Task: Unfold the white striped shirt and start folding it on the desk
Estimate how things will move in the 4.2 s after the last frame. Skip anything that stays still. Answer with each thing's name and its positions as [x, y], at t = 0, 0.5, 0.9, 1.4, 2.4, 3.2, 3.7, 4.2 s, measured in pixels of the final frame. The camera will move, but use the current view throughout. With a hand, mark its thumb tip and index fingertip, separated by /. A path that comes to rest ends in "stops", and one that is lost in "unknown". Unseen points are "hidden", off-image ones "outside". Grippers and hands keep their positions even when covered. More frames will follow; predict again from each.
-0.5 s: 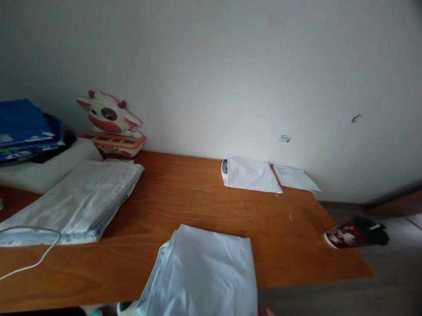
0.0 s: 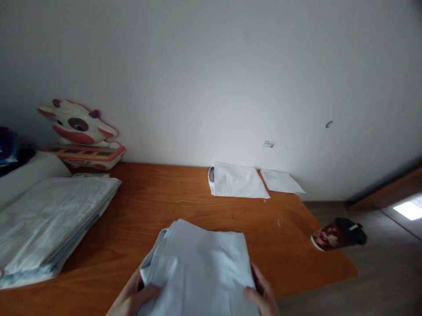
pale blue folded shirt: [198, 274] [242, 174] [237, 182] stops
white striped shirt: [49, 219] [49, 219] [49, 219] [49, 219] [28, 228] [38, 232] [129, 306] [163, 273]
left hand: [166, 277]/[172, 256] [218, 183]/[210, 174] [122, 265]/[129, 253] [65, 257]/[64, 234] [40, 272]/[49, 250] [57, 239]/[65, 230] outside outside

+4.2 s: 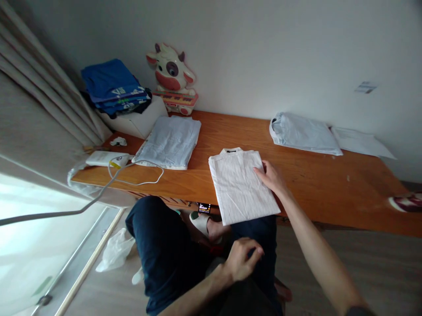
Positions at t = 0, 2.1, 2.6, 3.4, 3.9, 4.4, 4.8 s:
white striped shirt: [241, 185] [249, 175] stops
left hand: [261, 252]/[262, 257] [232, 236]/[229, 247] [237, 242]/[233, 253] [251, 267]/[249, 261] [253, 267]/[246, 278] [253, 264]/[246, 277] [250, 264]/[242, 274]
right hand: [255, 169]/[259, 163] [262, 155]/[264, 149] stops

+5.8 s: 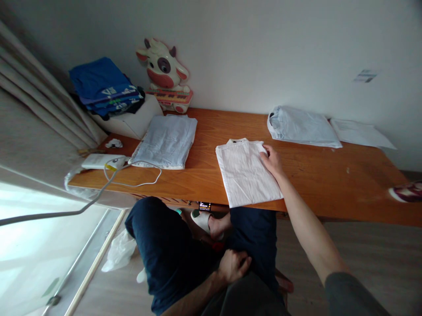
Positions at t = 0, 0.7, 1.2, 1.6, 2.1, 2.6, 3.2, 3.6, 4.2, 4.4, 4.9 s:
white striped shirt: [247, 172] [247, 173] [247, 173] [255, 171] [255, 188] [253, 182] [250, 190] [251, 189] [255, 196] [251, 192] [248, 190]
left hand: [251, 260]/[245, 268] [250, 258]/[244, 269] [249, 235]/[254, 250] [215, 200]/[218, 205] [252, 193]/[245, 177] [219, 158]/[219, 158] [252, 209]/[261, 183] [241, 175]/[238, 176] [250, 181]/[243, 160] [206, 147]/[203, 140] [215, 163]/[220, 158]
right hand: [262, 153]/[262, 146] [261, 153]/[262, 145] [255, 153]/[260, 145] [316, 167]/[291, 160] [275, 187]/[269, 178] [289, 169]/[283, 169] [268, 169]/[263, 168] [268, 164]/[266, 163] [258, 157]/[250, 149] [250, 161]/[247, 160] [252, 172]/[248, 172]

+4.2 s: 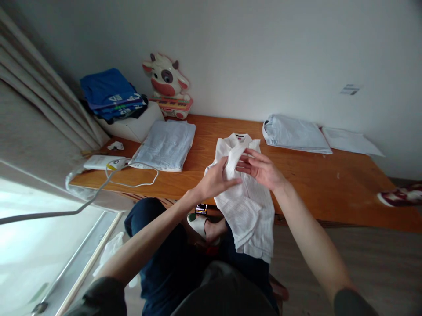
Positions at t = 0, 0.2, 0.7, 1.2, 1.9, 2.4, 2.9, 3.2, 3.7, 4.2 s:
white striped shirt: [245, 195] [243, 192] [241, 191] [248, 189] [251, 188] [251, 188] [251, 187] [251, 189] [246, 192] [246, 194]
left hand: [241, 182]/[236, 162] [201, 150]/[200, 144] [210, 165]/[216, 161] [217, 178]/[225, 171] [224, 190]/[230, 174] [223, 189]/[230, 176] [224, 190]/[227, 188] [226, 195]/[222, 199] [209, 224]/[200, 218] [187, 221]/[186, 216]
right hand: [248, 159]/[241, 152] [243, 164]/[240, 162] [246, 175]/[242, 175] [285, 184]/[281, 173] unknown

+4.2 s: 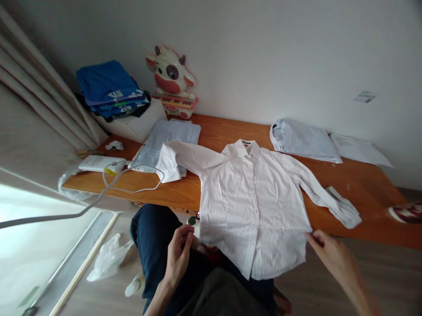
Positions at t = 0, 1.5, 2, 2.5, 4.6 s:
left hand: [190, 233]/[189, 227] [230, 193]/[231, 189] [227, 192]/[228, 188] [221, 190]/[221, 184] [224, 246]/[223, 254]

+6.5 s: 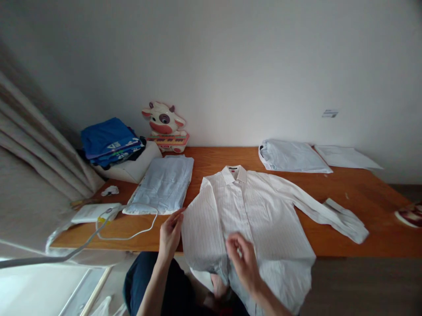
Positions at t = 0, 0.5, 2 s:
left hand: [183, 215]/[184, 209] [185, 216]/[185, 210] [211, 186]/[212, 188]
right hand: [224, 239]/[222, 244] [231, 280]/[228, 269] unknown

